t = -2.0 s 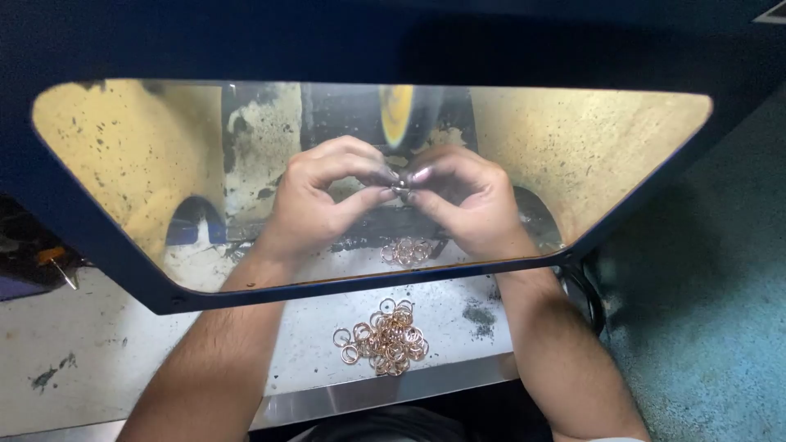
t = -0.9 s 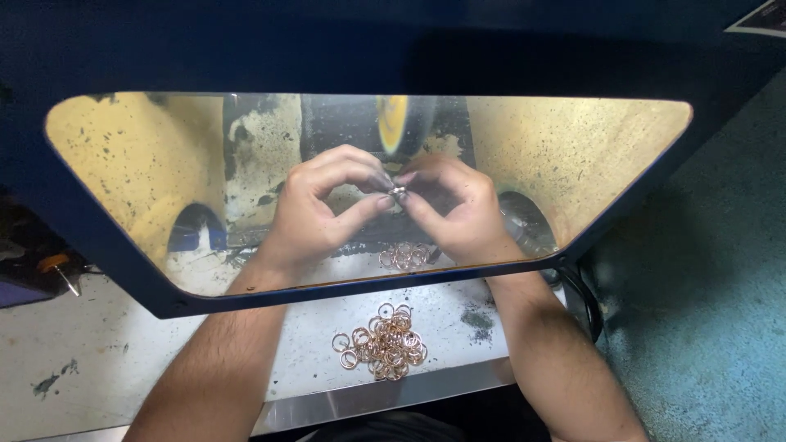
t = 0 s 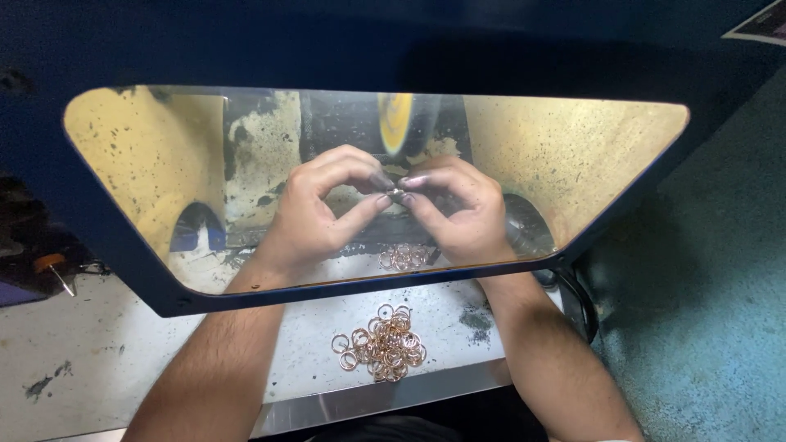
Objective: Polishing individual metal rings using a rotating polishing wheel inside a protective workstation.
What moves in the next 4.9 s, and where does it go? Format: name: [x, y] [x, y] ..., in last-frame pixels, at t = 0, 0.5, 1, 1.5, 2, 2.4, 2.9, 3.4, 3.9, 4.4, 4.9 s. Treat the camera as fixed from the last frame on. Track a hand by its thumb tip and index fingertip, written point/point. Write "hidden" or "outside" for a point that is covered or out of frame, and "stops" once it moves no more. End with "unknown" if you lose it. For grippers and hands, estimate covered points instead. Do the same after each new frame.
rose gold metal ring: [397, 193] [383, 184] [379, 182] [364, 168] [381, 182] [396, 184] [401, 166] [396, 162] stops
green polishing compound bar: hidden [405, 194] [399, 196] [404, 174] [406, 194] [396, 201] hidden hidden hidden hidden hidden
left hand: [391, 197]/[391, 186] [383, 192]/[382, 182] [378, 187]/[381, 178] [362, 169]/[361, 161] [377, 186]/[377, 176] [389, 191]/[389, 182] [396, 168]/[407, 167] [393, 164]/[404, 159] stops
right hand: [407, 190]/[405, 181] [393, 198]/[397, 171] [372, 202]/[384, 164] [385, 179]/[409, 157] [381, 187]/[387, 165] [404, 178]/[405, 173] [400, 171]/[401, 163] [402, 161]/[399, 154] [401, 163]/[399, 156] [394, 164]/[396, 156] [397, 163]/[396, 162]

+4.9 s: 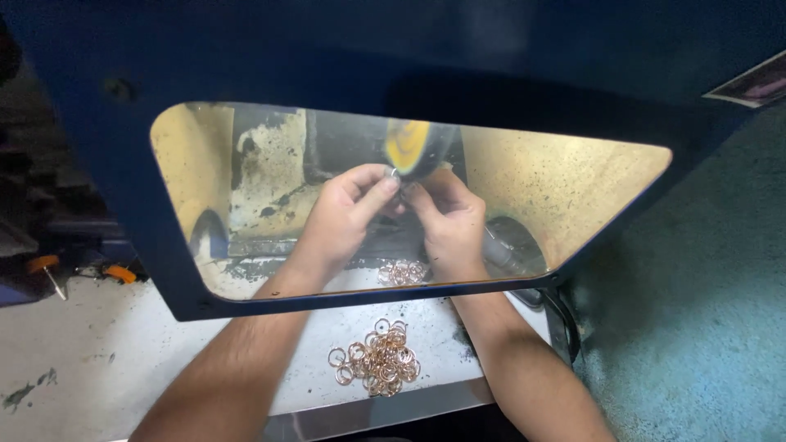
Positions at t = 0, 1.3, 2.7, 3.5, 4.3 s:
rose gold metal ring: [399, 177] [402, 182] [408, 198] [396, 180] [416, 200]
left hand: [397, 180]/[409, 183] [395, 181]/[397, 179] [399, 194]/[405, 189] [389, 175]/[390, 175] [409, 200]/[411, 201]
right hand: [402, 182]/[401, 180] [412, 185]/[402, 187] [411, 203]/[411, 198] [395, 183]/[389, 186] [416, 199]/[414, 189]

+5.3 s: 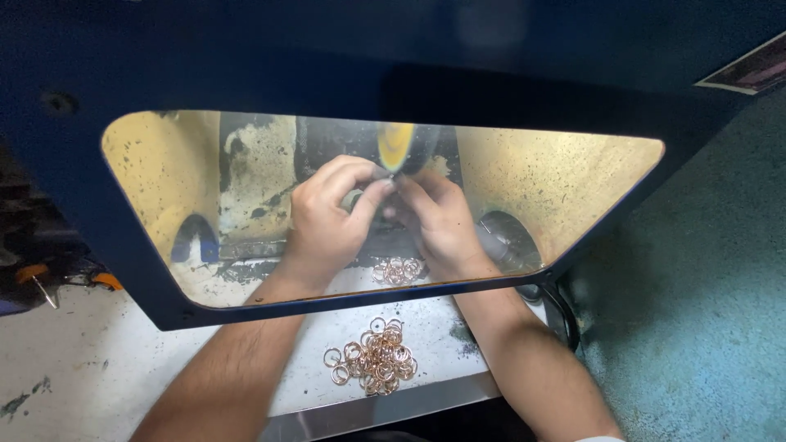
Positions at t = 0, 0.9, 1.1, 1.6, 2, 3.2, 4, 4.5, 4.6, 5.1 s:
rose gold metal ring: [393, 178] [412, 211] [412, 209] [395, 176] [396, 193] [394, 175] [393, 184] [402, 184] [399, 181] [395, 192]
left hand: [388, 177]/[388, 179] [401, 209]/[403, 208] [400, 208]/[400, 204] [387, 171]/[390, 172] [396, 202]/[395, 199] [393, 180]/[391, 175] [394, 195]/[388, 188] [399, 192]/[394, 185] [397, 186]/[399, 184] [391, 201]/[390, 196]
right hand: [393, 177]/[384, 183] [411, 215]/[412, 209] [412, 212]/[412, 208] [403, 179]/[395, 185] [399, 193]/[397, 188] [398, 174]/[390, 183] [401, 180]/[395, 176] [410, 183]/[398, 181] [406, 182]/[394, 182] [399, 194]/[399, 186]

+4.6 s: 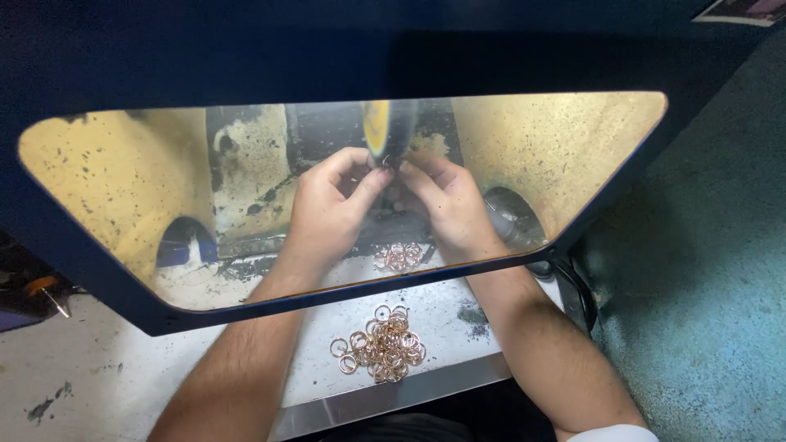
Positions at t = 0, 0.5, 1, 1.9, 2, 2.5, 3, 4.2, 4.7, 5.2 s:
left hand: [388, 169]/[390, 167] [381, 185]/[380, 180] [381, 164]/[378, 163] [380, 180]/[377, 175] [381, 178]/[380, 174] [376, 164]/[382, 165] [383, 165]/[391, 165] [385, 165]/[392, 164] [383, 177]/[380, 172] [383, 172]/[374, 168]

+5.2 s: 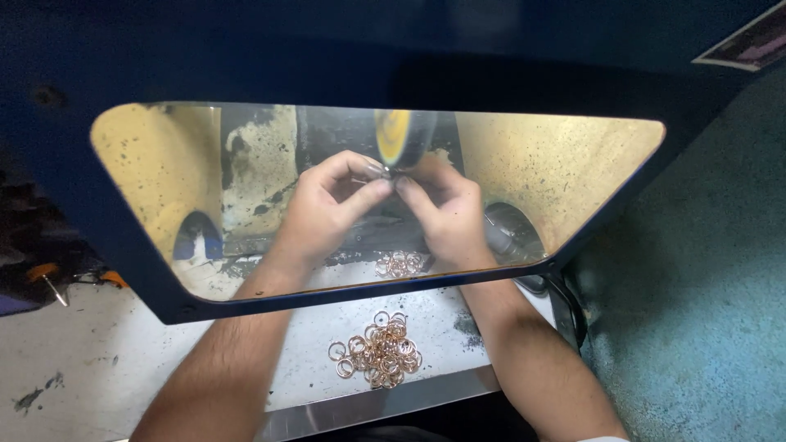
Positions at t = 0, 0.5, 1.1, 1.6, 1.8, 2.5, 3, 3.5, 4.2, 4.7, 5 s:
rose gold metal ring: [391, 173] [395, 172] [398, 174] [393, 182] [401, 177] [396, 174] [395, 179] [392, 171] [362, 180] [348, 153] [360, 161]
green polishing compound bar: hidden hidden hidden hidden hidden hidden hidden hidden [387, 202] [406, 182] [404, 180]
left hand: [391, 181]/[382, 178] [396, 178]/[396, 178] [395, 178]/[399, 176] [391, 190]/[386, 183] [398, 186]/[392, 184] [389, 179]/[387, 180] [394, 187]/[384, 176] [394, 173]/[395, 179] [365, 182]/[367, 173] [348, 158]/[345, 150] [359, 166]/[354, 159]
right hand: [393, 174]/[390, 168] [401, 175]/[393, 177] [395, 177]/[389, 175] [401, 181]/[400, 171] [397, 170]/[385, 170] [398, 179]/[396, 167] [399, 180]/[400, 170] [394, 172]/[387, 175] [386, 212]/[394, 186] [386, 188]/[406, 167] [385, 184]/[406, 163]

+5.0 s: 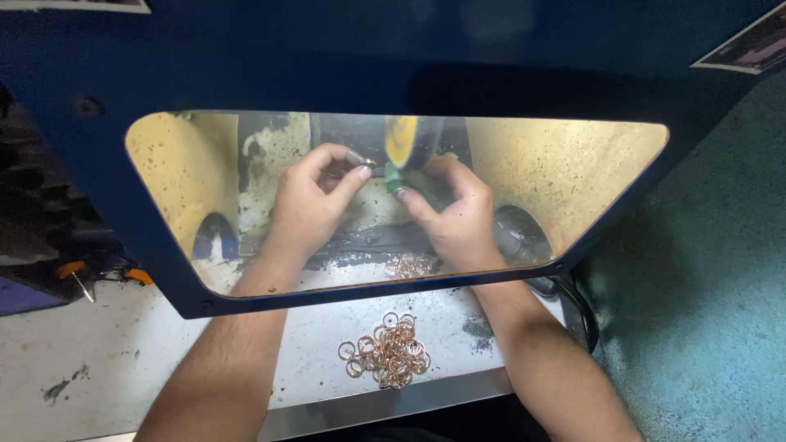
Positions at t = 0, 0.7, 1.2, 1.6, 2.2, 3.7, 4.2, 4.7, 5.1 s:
rose gold metal ring: [368, 165] [393, 193] [402, 198] stops
green polishing compound bar: [411, 183] [398, 211] stops
left hand: [368, 169]/[363, 163] [387, 197]/[388, 190] [393, 201]/[392, 195] [397, 205]/[393, 198] [395, 205]/[393, 198] [391, 198]/[393, 191] stops
right hand: [393, 187]/[414, 167] [401, 192]/[403, 187] [406, 192]/[409, 187] stops

